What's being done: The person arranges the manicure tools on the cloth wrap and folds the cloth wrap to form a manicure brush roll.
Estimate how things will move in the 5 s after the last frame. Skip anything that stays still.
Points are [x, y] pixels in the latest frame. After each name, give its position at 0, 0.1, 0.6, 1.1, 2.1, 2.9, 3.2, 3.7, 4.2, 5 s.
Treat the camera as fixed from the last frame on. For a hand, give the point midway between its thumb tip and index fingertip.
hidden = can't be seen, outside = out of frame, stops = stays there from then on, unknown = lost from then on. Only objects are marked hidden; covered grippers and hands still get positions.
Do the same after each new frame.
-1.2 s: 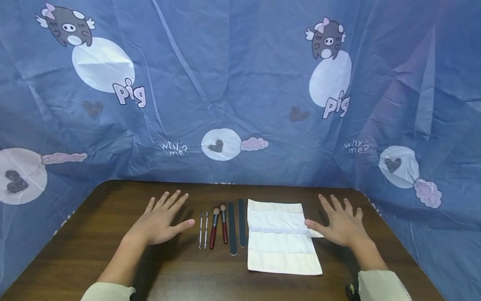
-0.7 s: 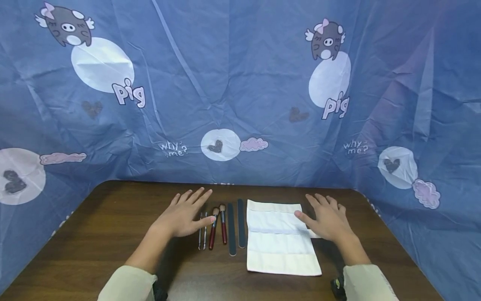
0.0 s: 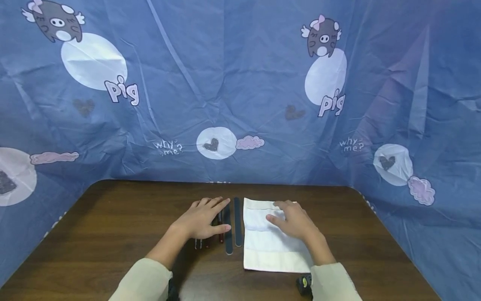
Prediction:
left hand: [228, 209] [230, 210] [234, 209] [237, 204] [238, 197] [237, 200] [238, 201] [236, 201] [236, 196] [236, 189]
right hand: [267, 207] [264, 209] [252, 216] [249, 222] [252, 227] stops

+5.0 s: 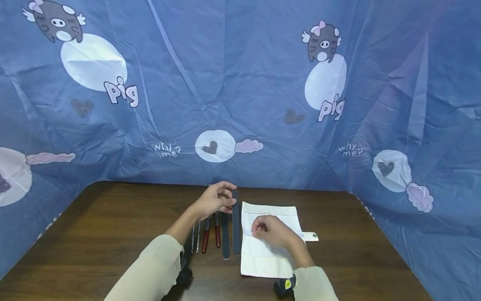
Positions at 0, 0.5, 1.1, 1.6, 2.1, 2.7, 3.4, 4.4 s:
dark nail file: [236, 221] [233, 211] [239, 200] [242, 200] [247, 205] [248, 211] [248, 216] [248, 224]
left hand: [234, 192] [232, 183] [233, 175] [237, 176] [243, 180] [244, 187] [245, 193] [244, 200]

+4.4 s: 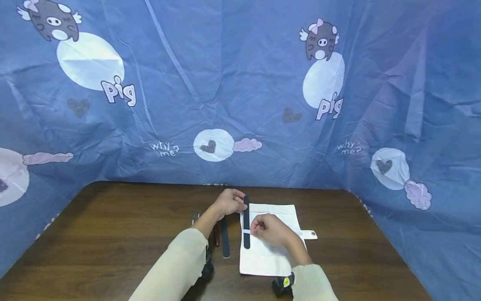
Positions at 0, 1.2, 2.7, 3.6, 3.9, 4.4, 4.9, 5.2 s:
dark nail file: [247, 222] [247, 228] [246, 234] stops
left hand: [243, 199] [244, 204] [242, 210] [243, 214] stops

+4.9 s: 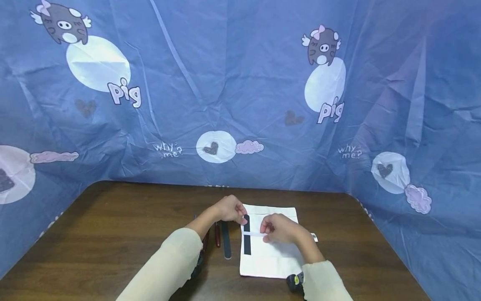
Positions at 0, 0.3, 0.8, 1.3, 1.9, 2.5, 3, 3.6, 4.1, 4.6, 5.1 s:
dark nail file: [225, 233] [225, 233] [225, 233] [225, 233] [225, 231] [223, 226] [223, 226] [224, 228] [224, 225] [228, 217] [230, 215]
left hand: [243, 216] [243, 215] [229, 203] [224, 203] [224, 208] [223, 206] [225, 206] [224, 206] [223, 201] [227, 191] [231, 188]

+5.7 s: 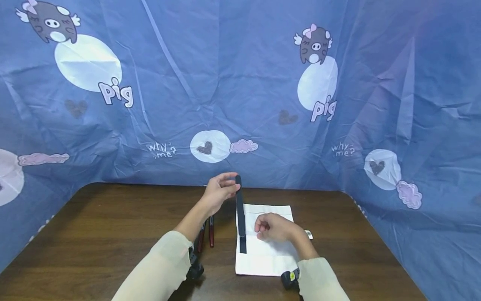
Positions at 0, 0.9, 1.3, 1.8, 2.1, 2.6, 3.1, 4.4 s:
dark nail file: [240, 207] [247, 203] [249, 205] [251, 207] [252, 208] [252, 208] [251, 210] [252, 215]
left hand: [236, 179] [241, 178] [242, 182] [245, 187] [246, 188] [246, 189] [246, 191] [247, 197]

